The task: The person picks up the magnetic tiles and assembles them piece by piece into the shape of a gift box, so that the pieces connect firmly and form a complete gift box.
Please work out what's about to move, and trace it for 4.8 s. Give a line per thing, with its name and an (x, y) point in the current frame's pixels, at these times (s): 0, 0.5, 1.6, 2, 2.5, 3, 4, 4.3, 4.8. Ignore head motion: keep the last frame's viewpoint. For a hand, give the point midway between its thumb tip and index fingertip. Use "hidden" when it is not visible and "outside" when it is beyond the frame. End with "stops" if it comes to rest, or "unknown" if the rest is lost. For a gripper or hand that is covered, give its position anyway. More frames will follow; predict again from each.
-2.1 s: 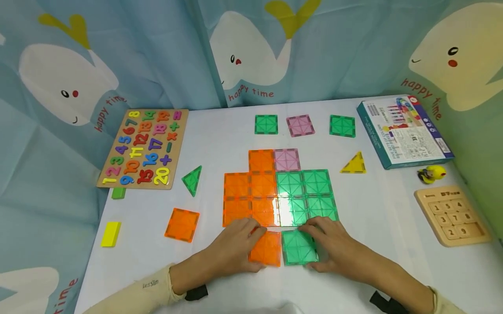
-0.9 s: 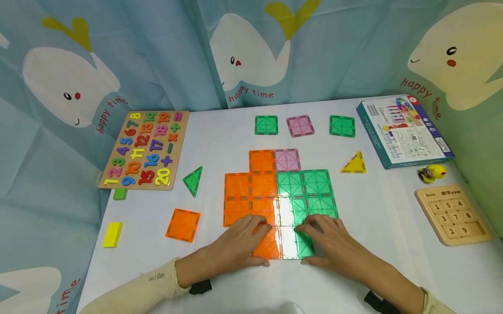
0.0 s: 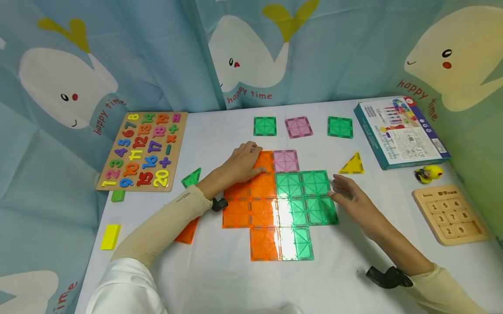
left hand: (274, 159) (273, 159) (271, 157) (271, 157) (270, 164) (249, 178) (245, 183) (243, 177) (249, 167)
right hand: (341, 183) (339, 186) (333, 176) (319, 174) (315, 173) (318, 177) (320, 183) stops

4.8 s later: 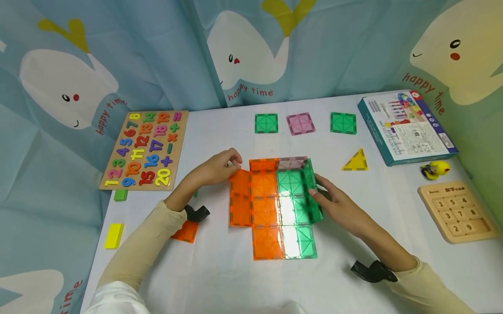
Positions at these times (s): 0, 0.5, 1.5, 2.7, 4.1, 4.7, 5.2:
orange square magnetic tile: (268, 242) (268, 242) (268, 242) (266, 237) (266, 226) stops
green square magnetic tile: (299, 242) (299, 242) (301, 233) (298, 229) (302, 223) stops
left hand: (250, 166) (261, 165) (263, 161) (262, 162) (261, 165) stops
right hand: (321, 182) (320, 181) (286, 255) (295, 244) (308, 142) (309, 121) (314, 127)

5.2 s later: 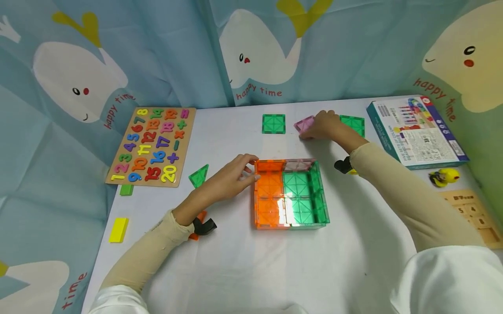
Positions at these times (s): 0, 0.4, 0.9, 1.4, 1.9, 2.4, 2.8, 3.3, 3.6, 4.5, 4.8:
pink square magnetic tile: (306, 125) (307, 126) (271, 169) (269, 175) stops
green square magnetic tile: (354, 125) (354, 125) (354, 125) (354, 125) (354, 125) (348, 126) (347, 124) (347, 130) (332, 140) (303, 174) (303, 174)
left hand: (269, 169) (269, 169) (267, 165) (270, 168) (274, 176) (287, 177) stops
right hand: (322, 129) (319, 129) (284, 171) (280, 178) (291, 168) (353, 128) (357, 126) (356, 131) (336, 142) (304, 176) (304, 177)

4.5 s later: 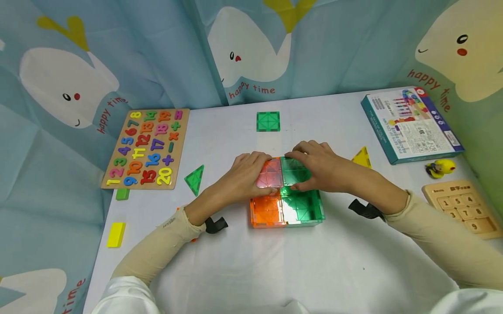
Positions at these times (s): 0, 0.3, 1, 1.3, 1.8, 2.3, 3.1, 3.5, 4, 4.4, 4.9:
green square magnetic tile: (268, 121) (268, 121) (268, 121) (268, 121) (267, 123) (274, 125) (283, 151) (274, 199) (268, 206) stops
left hand: (284, 175) (284, 175) (270, 174) (264, 174) (263, 175) (263, 176) (261, 181) (260, 184) (264, 204) (265, 205) (237, 205)
right hand: (299, 173) (298, 174) (294, 130) (285, 119) (282, 122) (290, 124) (300, 153) (292, 199) (286, 207) (287, 211) (281, 209)

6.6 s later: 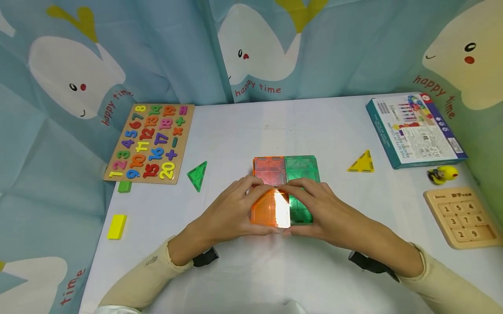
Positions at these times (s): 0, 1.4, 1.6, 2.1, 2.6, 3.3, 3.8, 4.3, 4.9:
orange square magnetic tile: (271, 208) (305, 203) stops
green triangular magnetic tile: (197, 175) (197, 175) (197, 175) (197, 175) (198, 173) (199, 173) (204, 175) (219, 165) (260, 173)
yellow triangular magnetic tile: (363, 163) (363, 163) (363, 163) (363, 160) (357, 156) (345, 159) (341, 163) (337, 155) (316, 169)
left hand: (285, 211) (278, 206) (278, 206) (252, 176) (205, 173) (204, 176) (209, 176) (223, 164) (261, 174)
right hand: (290, 212) (322, 205) (325, 199) (378, 165) (370, 164) (359, 156) (356, 160) (354, 155) (334, 171)

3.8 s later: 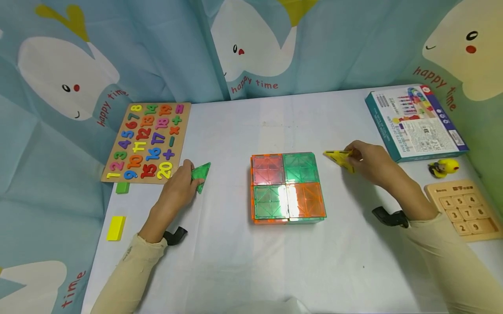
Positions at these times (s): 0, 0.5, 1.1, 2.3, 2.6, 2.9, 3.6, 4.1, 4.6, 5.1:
green triangular magnetic tile: (201, 174) (216, 165) (257, 172) (271, 180) (271, 185) (271, 182) (265, 182) stops
yellow triangular magnetic tile: (340, 159) (336, 151) (315, 167) (302, 181) (303, 182) (302, 181) (308, 180) stops
left hand: (207, 176) (220, 163) (259, 173) (276, 183) (274, 187) (273, 185) (263, 186) stops
right hand: (356, 156) (353, 151) (333, 168) (317, 186) (315, 188) (313, 188) (321, 184) (329, 186) (331, 185) (332, 181)

